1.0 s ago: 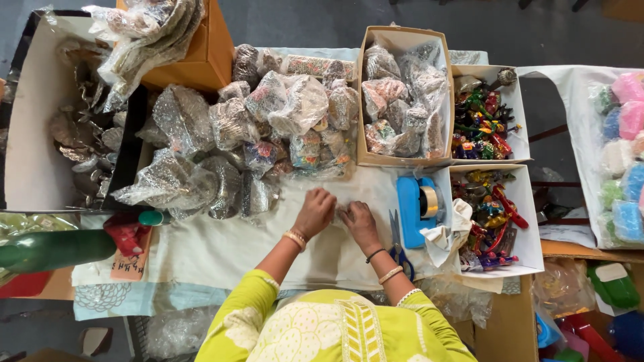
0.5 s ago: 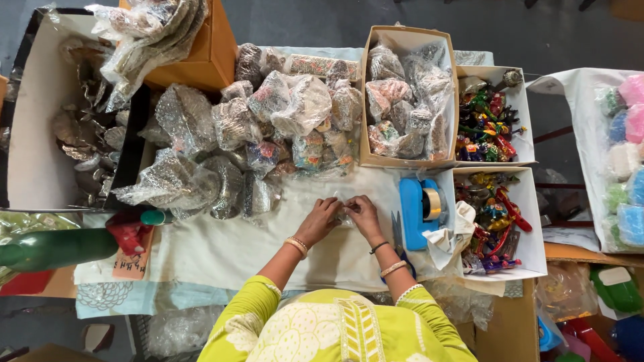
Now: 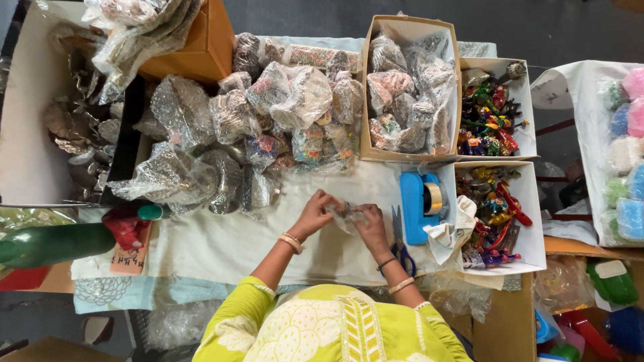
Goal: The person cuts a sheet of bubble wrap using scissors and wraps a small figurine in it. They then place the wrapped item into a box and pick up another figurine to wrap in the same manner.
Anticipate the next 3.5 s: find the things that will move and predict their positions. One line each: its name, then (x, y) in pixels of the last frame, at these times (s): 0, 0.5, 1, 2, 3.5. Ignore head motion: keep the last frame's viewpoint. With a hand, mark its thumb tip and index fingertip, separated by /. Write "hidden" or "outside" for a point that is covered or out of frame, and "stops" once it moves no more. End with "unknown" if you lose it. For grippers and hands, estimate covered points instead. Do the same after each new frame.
small black painted elephant figurine: (347, 212) (337, 200) stops
clear bubble wrap sheet: (347, 218) (318, 210) (338, 215) (351, 212) (348, 212)
blue-handled scissors: (399, 244) (399, 244) (399, 244) (395, 260) (366, 273)
left hand: (331, 216)/(333, 201) (289, 218)/(293, 212) (327, 241)/(321, 223) (342, 242)/(337, 228) (339, 246)/(328, 222)
right hand: (352, 218)/(353, 209) (334, 213)/(336, 195) (371, 231)/(376, 228) (390, 273)/(397, 256) (373, 282)/(368, 282)

